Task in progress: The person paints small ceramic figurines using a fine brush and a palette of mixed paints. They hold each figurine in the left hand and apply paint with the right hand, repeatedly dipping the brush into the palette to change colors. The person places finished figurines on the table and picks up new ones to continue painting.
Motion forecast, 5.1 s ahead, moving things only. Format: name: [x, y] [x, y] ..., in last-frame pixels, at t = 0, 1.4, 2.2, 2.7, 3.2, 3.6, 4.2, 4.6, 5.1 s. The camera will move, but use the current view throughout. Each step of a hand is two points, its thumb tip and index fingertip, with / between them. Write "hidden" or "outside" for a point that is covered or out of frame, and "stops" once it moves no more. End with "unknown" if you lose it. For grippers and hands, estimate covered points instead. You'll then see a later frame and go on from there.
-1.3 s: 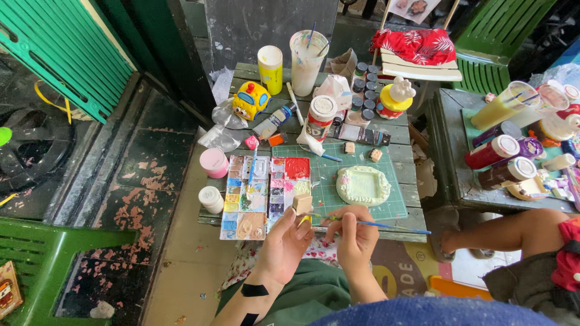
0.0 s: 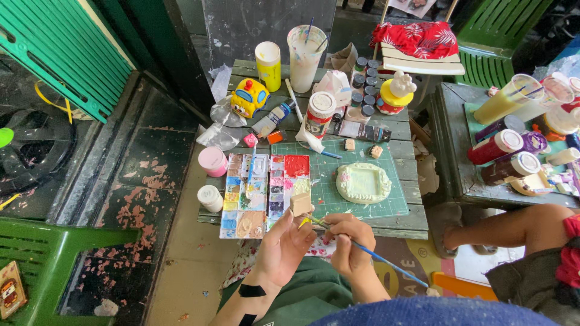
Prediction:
blue fine paintbrush: [370, 253] [389, 226] [385, 216] [380, 211] [384, 215] [390, 203] [355, 184] [382, 188] [362, 188]
small beige square figurine: [301, 204] [309, 211] [309, 220] [283, 210] [295, 207] [296, 201] [265, 193] [262, 184] [287, 196]
left hand: [286, 211]/[301, 210] [295, 219]/[285, 234] [297, 225]/[285, 240] [279, 219]/[277, 201] [282, 215]/[302, 199] [281, 207]/[301, 198] [253, 200]/[269, 193] [249, 190]/[264, 186] [269, 195]/[283, 196]
right hand: [341, 232]/[336, 227] [370, 217]/[363, 215] [362, 209]/[356, 209] [357, 207]/[358, 204] [347, 209]/[349, 207] [361, 196]/[363, 195] [363, 180]/[359, 184] stops

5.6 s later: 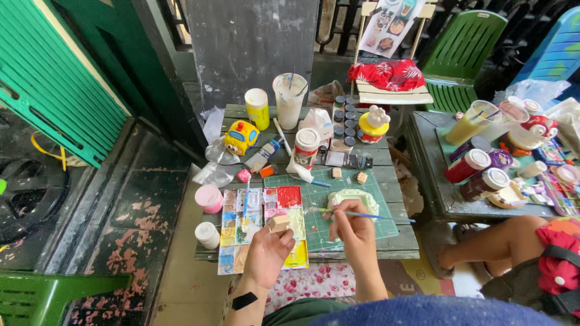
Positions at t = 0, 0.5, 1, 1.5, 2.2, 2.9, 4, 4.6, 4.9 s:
blue fine paintbrush: [359, 215] [391, 218] [378, 245] [380, 245] [379, 247] [386, 243] [384, 251] [383, 252] [415, 247]
small beige square figurine: [279, 223] [293, 220] [307, 237] [304, 241] [293, 237] [304, 244] [307, 236] [308, 234] [301, 228]
left hand: [267, 226]/[280, 223] [282, 219]/[296, 222] [296, 235]/[308, 226] [291, 241]/[304, 230] [279, 240]/[306, 232] [290, 245]/[309, 234] [307, 249]/[282, 246] [309, 249]/[286, 245] [301, 240]/[278, 233]
right hand: [346, 212]/[346, 211] [357, 207]/[358, 207] [353, 242]/[352, 240] [357, 241]/[353, 240] [359, 241]/[358, 239] [365, 238]/[364, 237] [362, 242]/[356, 240] [359, 241]/[349, 241] [391, 236]/[382, 234]

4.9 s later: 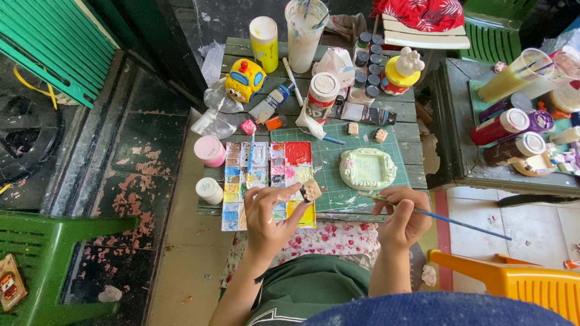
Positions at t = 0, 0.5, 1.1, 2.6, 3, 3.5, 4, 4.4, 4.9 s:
blue fine paintbrush: [431, 215] [438, 202] [431, 207] [447, 202] [448, 202] [453, 204] [457, 195] [445, 204] [372, 203]
small beige square figurine: [311, 190] [279, 176] [331, 141] [340, 128] stops
small pink square figurine: [248, 127] [248, 127] [248, 127] [248, 127] [249, 130] [219, 107] [213, 145] [230, 198] [204, 211]
left hand: [309, 201]/[285, 194] [278, 190]/[265, 172] [327, 149]/[320, 130] [238, 145]/[241, 138] [239, 147]/[240, 132] [219, 139]/[203, 120] [213, 169]/[188, 148] [218, 202]/[220, 186] [200, 219]/[197, 204]
right hand: [407, 202]/[396, 199] [429, 182]/[424, 183] [416, 192]/[411, 192] [450, 192]/[446, 193] [449, 192]/[444, 192] [451, 191]/[445, 193] [449, 174]/[445, 175] [434, 178]/[430, 179] [363, 198]/[363, 201]

